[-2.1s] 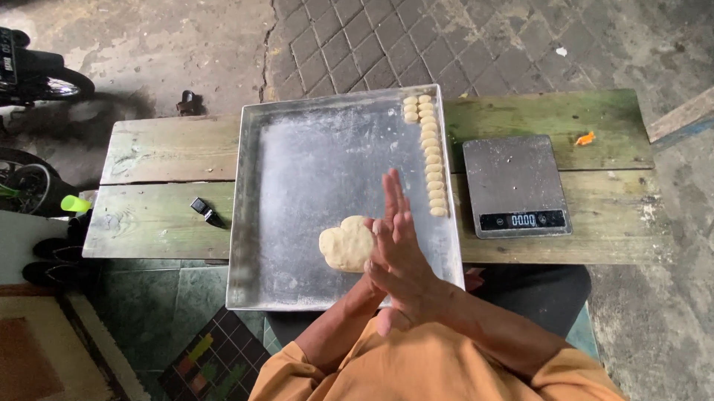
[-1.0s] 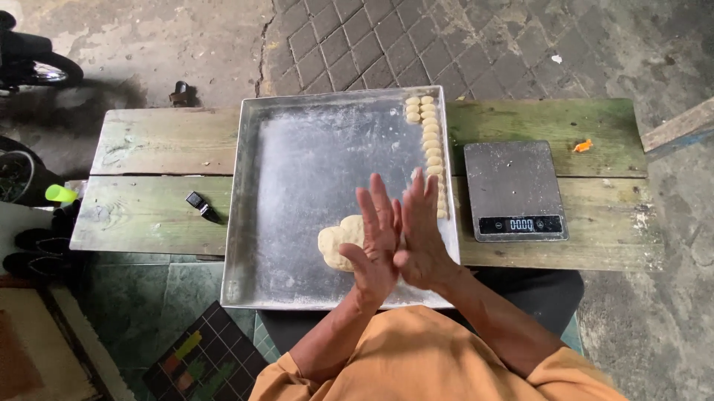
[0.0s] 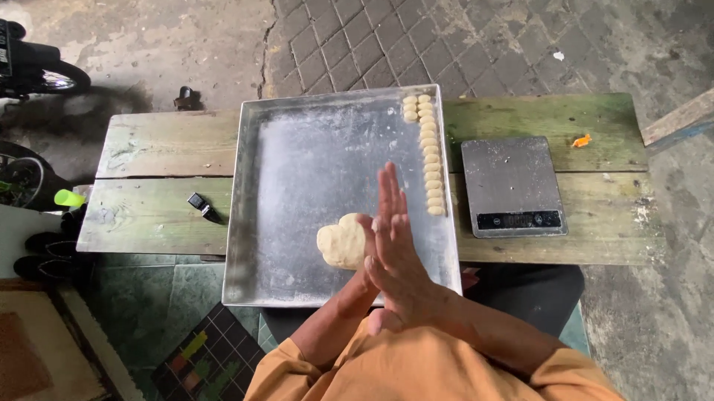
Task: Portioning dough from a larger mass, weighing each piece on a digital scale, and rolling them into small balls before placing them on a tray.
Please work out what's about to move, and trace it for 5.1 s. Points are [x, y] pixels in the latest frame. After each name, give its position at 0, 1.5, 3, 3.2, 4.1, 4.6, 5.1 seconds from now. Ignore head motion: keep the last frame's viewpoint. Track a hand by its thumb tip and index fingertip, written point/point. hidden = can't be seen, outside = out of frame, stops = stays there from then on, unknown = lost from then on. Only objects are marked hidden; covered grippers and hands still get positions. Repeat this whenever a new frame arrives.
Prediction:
left hand: [357, 243]/[371, 185] [327, 239]/[353, 177] [325, 234]/[350, 176] [325, 247]/[352, 186] [351, 216]/[390, 181] [353, 204]/[395, 181] [351, 203]/[379, 182]
right hand: [397, 265]/[406, 194] [385, 256]/[385, 181] [364, 296]/[358, 229] [350, 257]/[360, 205] [376, 232]/[376, 165] [379, 220]/[369, 158] [384, 240]/[381, 218]

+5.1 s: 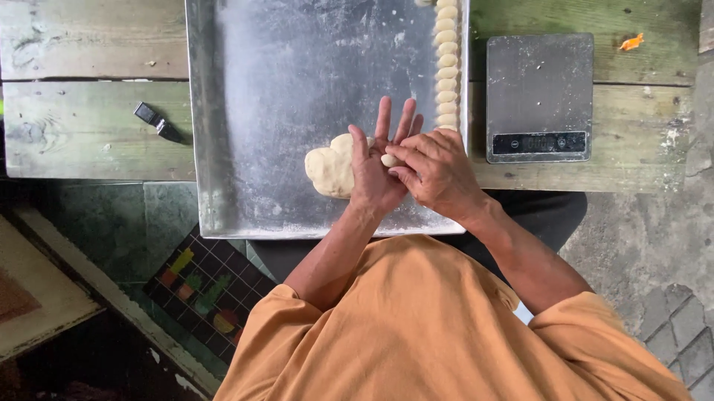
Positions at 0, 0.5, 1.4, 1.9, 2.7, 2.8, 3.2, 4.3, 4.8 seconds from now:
small oval dough ball: [389, 160] [425, 24] [422, 16] stops
torn dough piece: hidden hidden hidden hidden [406, 185] [417, 195] [462, 178] hidden [427, 193]
left hand: [348, 125]/[383, 99] [282, 173]/[301, 133] [314, 182]/[312, 144] [378, 201]/[380, 161] [381, 189]/[383, 156] [383, 186]/[383, 154] [414, 199]/[416, 164] [423, 186]/[436, 173] [428, 188]/[427, 186]
right hand: [387, 173]/[385, 147] [425, 33]/[428, 20] [406, 58]/[406, 41] [385, 179]/[386, 158] [406, 188]/[406, 182] [417, 198]/[421, 189] [474, 179]/[468, 174] [436, 179]/[428, 171] [438, 187]/[431, 186]

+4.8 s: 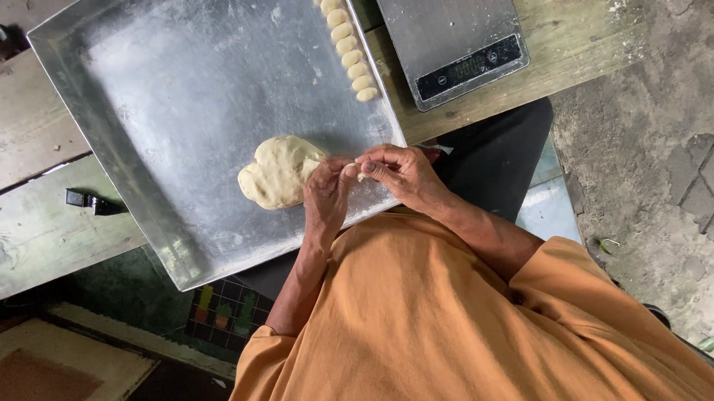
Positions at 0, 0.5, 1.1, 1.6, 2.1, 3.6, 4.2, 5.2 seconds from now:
torn dough piece: [359, 170] [442, 40] [454, 40] stops
tiny dough scrap: hidden hidden hidden hidden hidden [470, 31] [453, 18] [458, 21]
left hand: [354, 167]/[356, 163] [328, 170]/[321, 147] [289, 173]/[289, 155] [298, 171]/[303, 159] [332, 184]/[326, 165] [326, 180]/[321, 164] [313, 183]/[307, 168] [313, 184]/[309, 171]
right hand: [362, 163]/[357, 163] [444, 38]/[451, 35] outside [503, 56]/[494, 53] [340, 173]/[340, 172] [474, 36]/[476, 26] [473, 14]/[456, 18] [458, 21]/[464, 25]

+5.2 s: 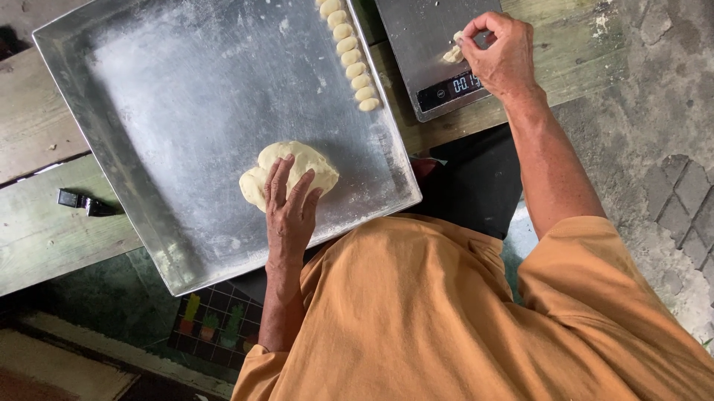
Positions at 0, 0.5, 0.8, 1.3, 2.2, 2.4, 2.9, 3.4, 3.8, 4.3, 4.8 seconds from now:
torn dough piece: [452, 56] [452, 56] [452, 56] [452, 56] [443, 59] [439, 66] [350, 159] hidden hidden hidden hidden
tiny dough scrap: [459, 38] [445, 48] [445, 48] [445, 48] hidden hidden hidden hidden hidden hidden hidden
left hand: [317, 187]/[313, 175] [318, 187]/[314, 174] [313, 186]/[311, 173] [313, 187]/[311, 174] [320, 191]/[318, 177] [330, 190]/[328, 176] [357, 163]/[346, 140] [302, 160]/[303, 119] [331, 204]/[316, 146] [279, 156]/[273, 98] [273, 226]/[273, 145]
right hand: [458, 38]/[464, 41] [476, 30]/[465, 29] [510, 18]/[495, 11] [526, 13]/[514, 14] [447, 62]/[436, 47] [437, 58]/[430, 60] [347, 148]/[350, 149] [329, 190]/[320, 182] [351, 153]/[323, 96] [336, 227]/[303, 145] [309, 224]/[279, 100]

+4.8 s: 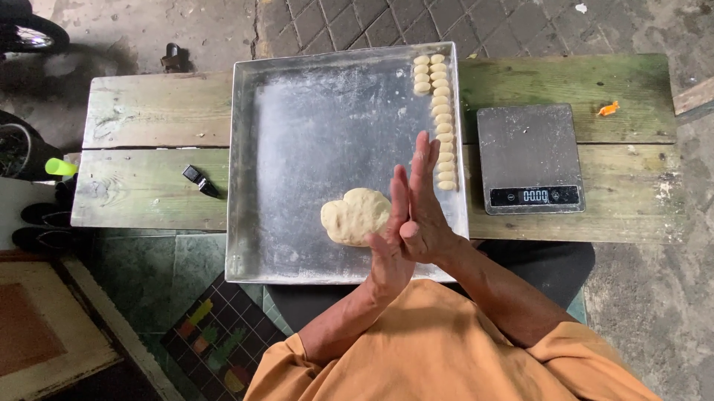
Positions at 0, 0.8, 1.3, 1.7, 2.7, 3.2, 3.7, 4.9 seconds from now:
left hand: [371, 234]/[394, 178] [358, 231]/[374, 171] [380, 269]/[392, 194] [382, 240]/[397, 179] [370, 238]/[393, 176] [354, 241]/[382, 174] [352, 229]/[380, 164] [347, 240]/[373, 174]
right hand: [405, 240]/[418, 148] [407, 306]/[396, 206] [410, 282]/[414, 197] [436, 324]/[434, 221] [410, 278]/[431, 191] [413, 247]/[424, 181] [396, 284]/[397, 204] [410, 268]/[408, 189]

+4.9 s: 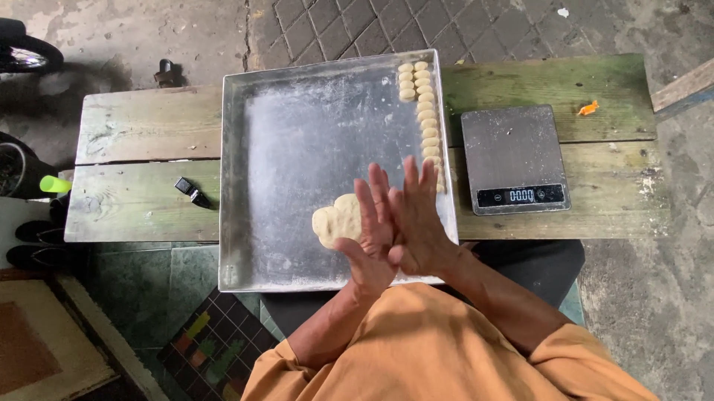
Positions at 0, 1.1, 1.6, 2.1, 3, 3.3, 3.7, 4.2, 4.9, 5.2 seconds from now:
left hand: [335, 245]/[358, 180] [374, 311]/[376, 241] [345, 261]/[355, 198] [332, 257]/[353, 181] [341, 246]/[366, 185] [371, 293]/[379, 227] [337, 247]/[363, 179] [344, 241]/[370, 181] [334, 229]/[359, 168] [337, 240]/[368, 171]
right hand: [396, 270]/[389, 193] [418, 189]/[391, 172] [380, 251]/[383, 183] [390, 259]/[383, 188] [389, 263]/[391, 196] [372, 308]/[375, 233] [383, 310]/[383, 242] [376, 288]/[368, 213] [380, 259]/[390, 197] [375, 272]/[380, 206]

